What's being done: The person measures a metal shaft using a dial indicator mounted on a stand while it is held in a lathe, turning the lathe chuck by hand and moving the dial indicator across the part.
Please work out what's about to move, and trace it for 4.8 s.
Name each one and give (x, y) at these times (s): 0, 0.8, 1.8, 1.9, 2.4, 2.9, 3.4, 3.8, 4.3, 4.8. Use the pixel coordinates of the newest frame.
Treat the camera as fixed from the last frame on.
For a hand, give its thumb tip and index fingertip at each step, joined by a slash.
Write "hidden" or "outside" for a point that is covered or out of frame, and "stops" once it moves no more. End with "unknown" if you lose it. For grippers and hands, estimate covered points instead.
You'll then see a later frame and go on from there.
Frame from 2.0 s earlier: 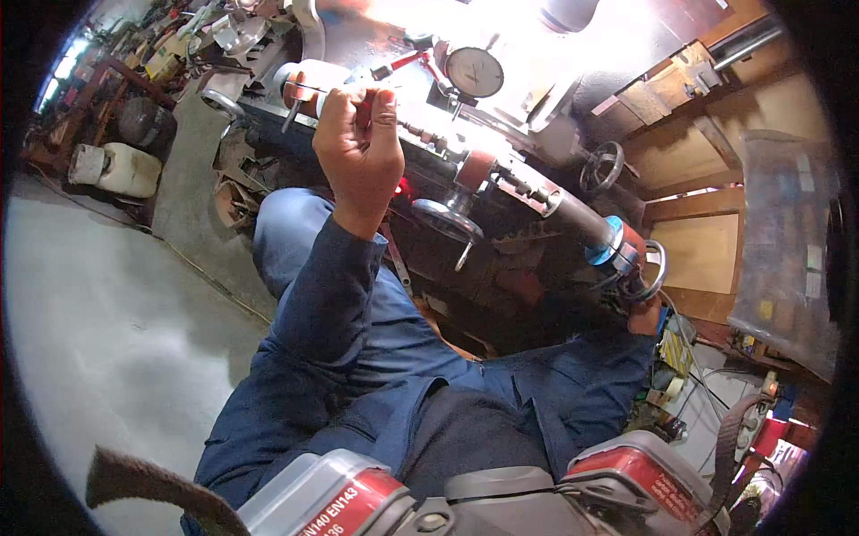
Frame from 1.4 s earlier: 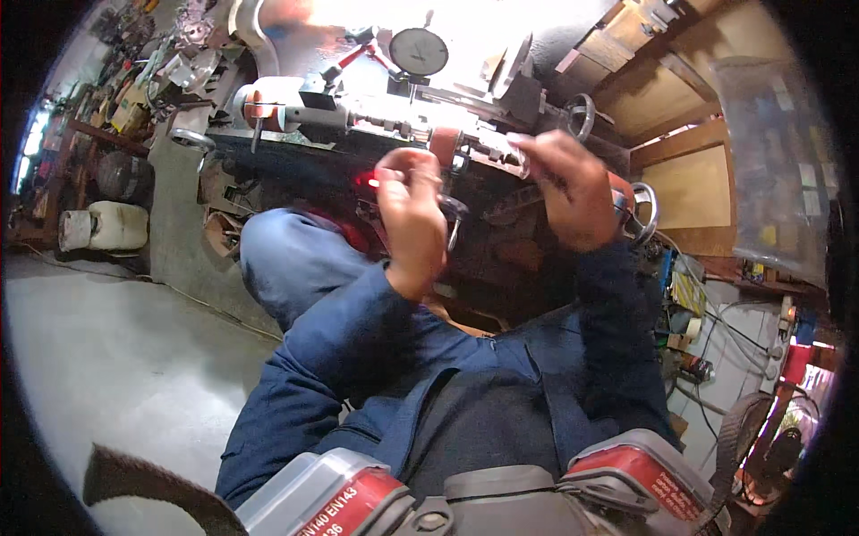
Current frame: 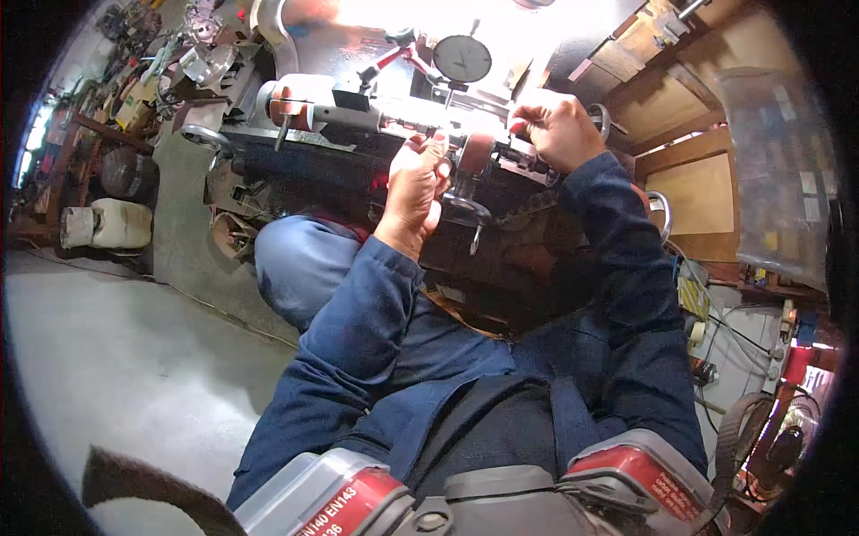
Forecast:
small hex key: (511, 131) (507, 128) hidden hidden hidden hidden (542, 119) (510, 129) stops
left hand: (441, 135)/(439, 137) (438, 136)/(437, 140) (405, 131)/(422, 140) (394, 131)/(408, 140) (422, 138)/(426, 143) (441, 135)/(435, 141) (439, 131)/(434, 142) (441, 134)/(434, 145) (444, 134)/(435, 151) (445, 134)/(438, 140)
right hand: (521, 119)/(517, 114) (506, 122)/(533, 121) (673, 236)/(661, 235) (677, 237)/(669, 236) (663, 200)/(652, 196) (648, 251)/(648, 243) (550, 113)/(551, 109) (525, 124)/(512, 122) (520, 125)/(509, 125) (517, 126)/(509, 118)

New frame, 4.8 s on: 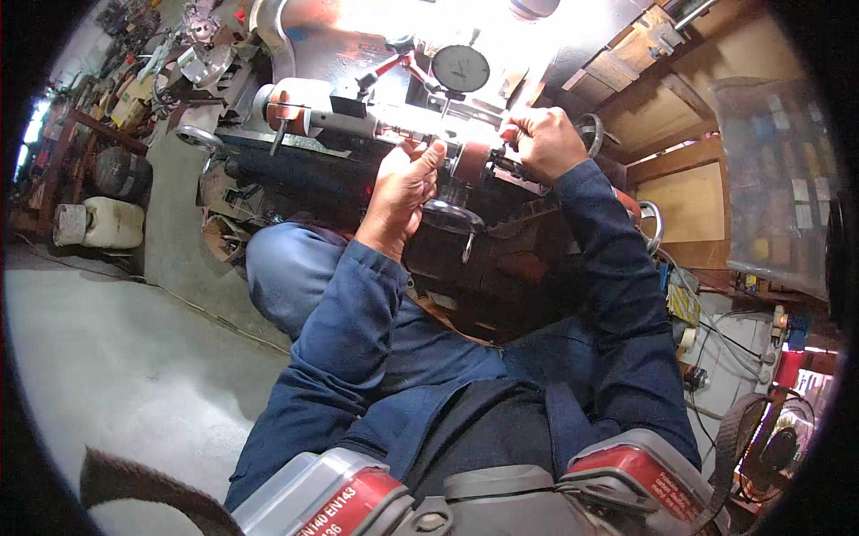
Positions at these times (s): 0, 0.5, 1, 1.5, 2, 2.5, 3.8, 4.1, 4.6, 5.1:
left hand: (440, 142)/(433, 148) (440, 143)/(437, 150) (435, 136)/(435, 158) (410, 140)/(421, 153) (410, 141)/(421, 153) (414, 141)/(426, 151) (418, 143)/(424, 153) (418, 144)/(425, 151) (418, 139)/(423, 153) (434, 140)/(428, 145)
right hand: (512, 135)/(505, 127) (520, 120)/(514, 121) (665, 231)/(665, 226) (661, 217)/(656, 215) (633, 248)/(634, 243) (669, 232)/(659, 228) (665, 212)/(654, 210) (635, 228)/(631, 226) (661, 254)/(648, 252) (661, 211)/(669, 214)

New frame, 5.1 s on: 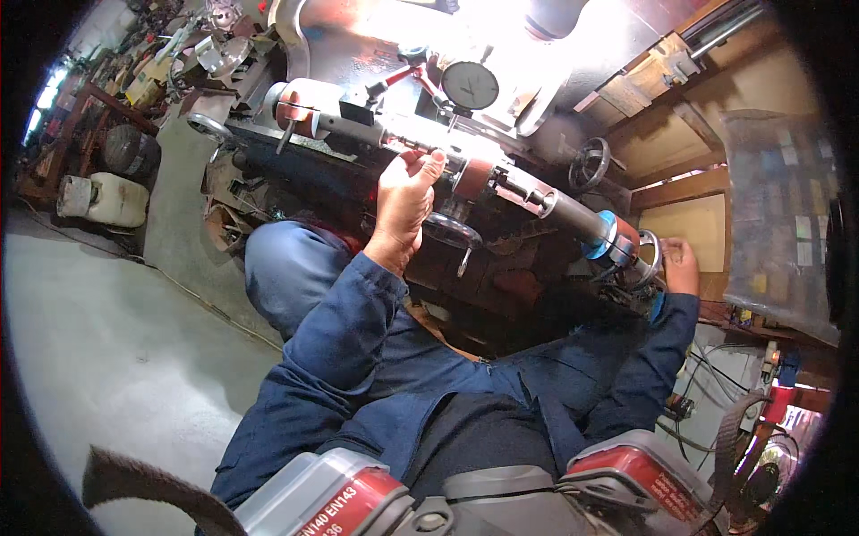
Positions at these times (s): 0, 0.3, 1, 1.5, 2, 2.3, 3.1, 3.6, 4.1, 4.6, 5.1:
small hex key: hidden (618, 169) (511, 153) (510, 157) (509, 157) (520, 137) (510, 157) (509, 159) (509, 158) (645, 183) hidden
right hand: (661, 240)/(669, 243) (616, 171)/(624, 155) (513, 149)/(511, 147) (517, 147)/(521, 147) (515, 145)/(521, 147) (519, 138)/(527, 132) (515, 148)/(511, 153) (521, 147)/(518, 144) (514, 148)/(515, 150) (647, 181)/(651, 174) (645, 284)/(647, 266)

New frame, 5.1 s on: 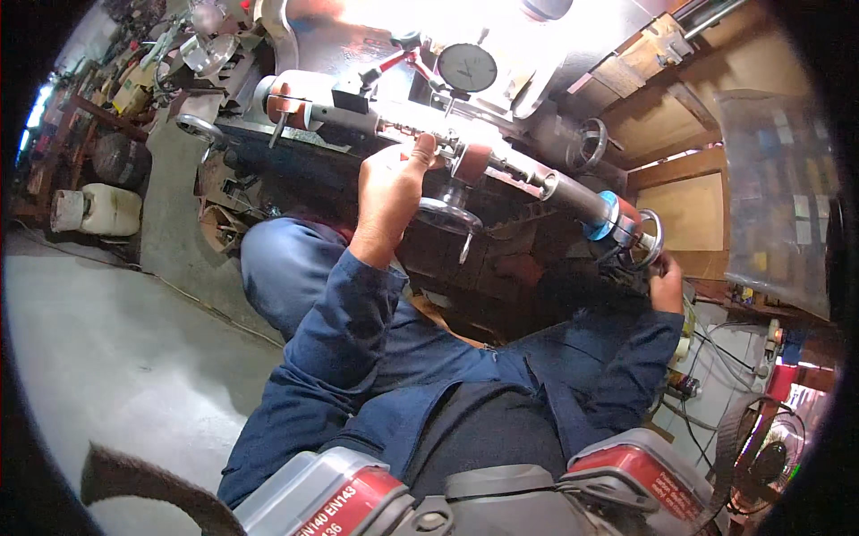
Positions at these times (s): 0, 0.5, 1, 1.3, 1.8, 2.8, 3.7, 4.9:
left hand: (428, 136)/(434, 152) (437, 140)/(432, 146) (531, 237)/(532, 232) (532, 242)/(528, 235) (540, 246)/(516, 241) (548, 261)/(530, 248) (420, 130)/(415, 128) (451, 145)/(444, 147)
right hand: (648, 266)/(649, 247) (651, 275)/(651, 264) (654, 225)/(647, 220) (639, 240)/(636, 233) (665, 263)/(659, 255) (648, 259)/(645, 252) (655, 232)/(660, 221) (619, 259)/(634, 254)

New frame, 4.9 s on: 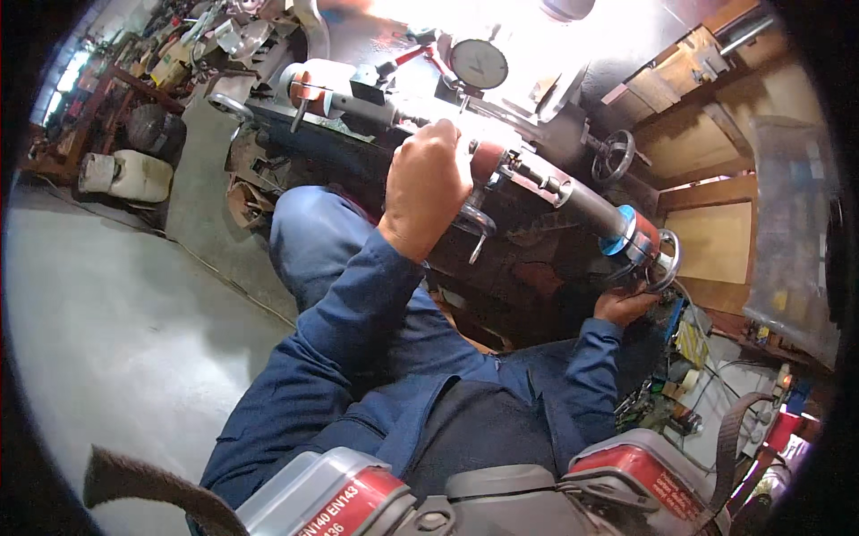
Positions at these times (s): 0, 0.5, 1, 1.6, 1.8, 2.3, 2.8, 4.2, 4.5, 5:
left hand: (461, 142)/(454, 144) (447, 140)/(452, 138) (436, 121)/(429, 124) (412, 97)/(402, 103) (417, 99)/(408, 102) (439, 110)/(433, 109) (456, 133)/(450, 134) (417, 100)/(411, 99) (427, 105)/(419, 103) (455, 128)/(450, 126)
right hand: (635, 277)/(653, 273) (643, 277)/(659, 274) (664, 252)/(678, 238) (657, 293)/(661, 283) (679, 281)/(677, 273) (683, 240)/(674, 233) (671, 244)/(669, 218) (646, 273)/(651, 259) (659, 292)/(663, 279) (658, 276)/(662, 273)

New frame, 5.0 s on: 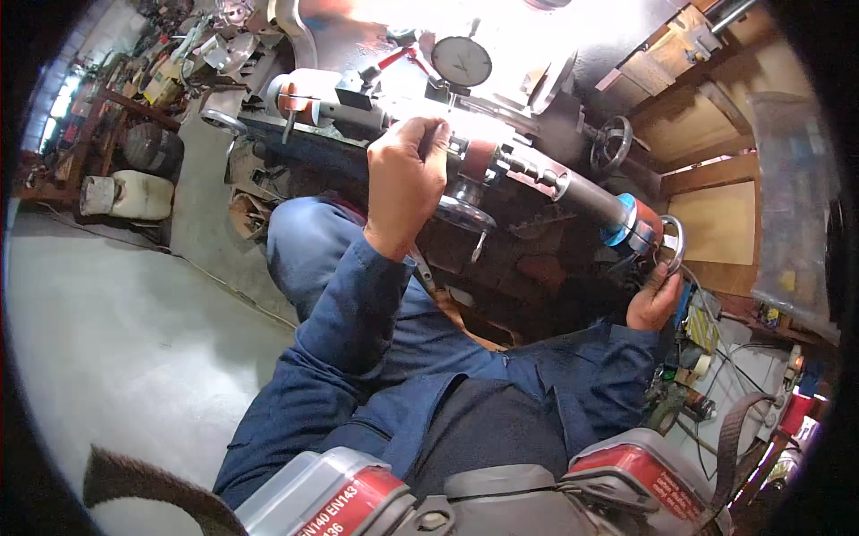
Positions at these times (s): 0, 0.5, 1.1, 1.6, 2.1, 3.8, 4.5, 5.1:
left hand: (446, 127)/(442, 126) (460, 142)/(446, 151) (439, 142)/(445, 139) (448, 146)/(446, 141) (374, 96)/(365, 97) (396, 99)/(386, 104) (440, 122)/(439, 117) (444, 138)/(438, 141)
right hand: (662, 264)/(666, 260) (650, 267)/(665, 262) (656, 267)/(668, 258) (662, 278)/(666, 265) (690, 264)/(686, 256) (692, 230)/(682, 227) (686, 238)/(670, 244) (666, 267)/(670, 253)

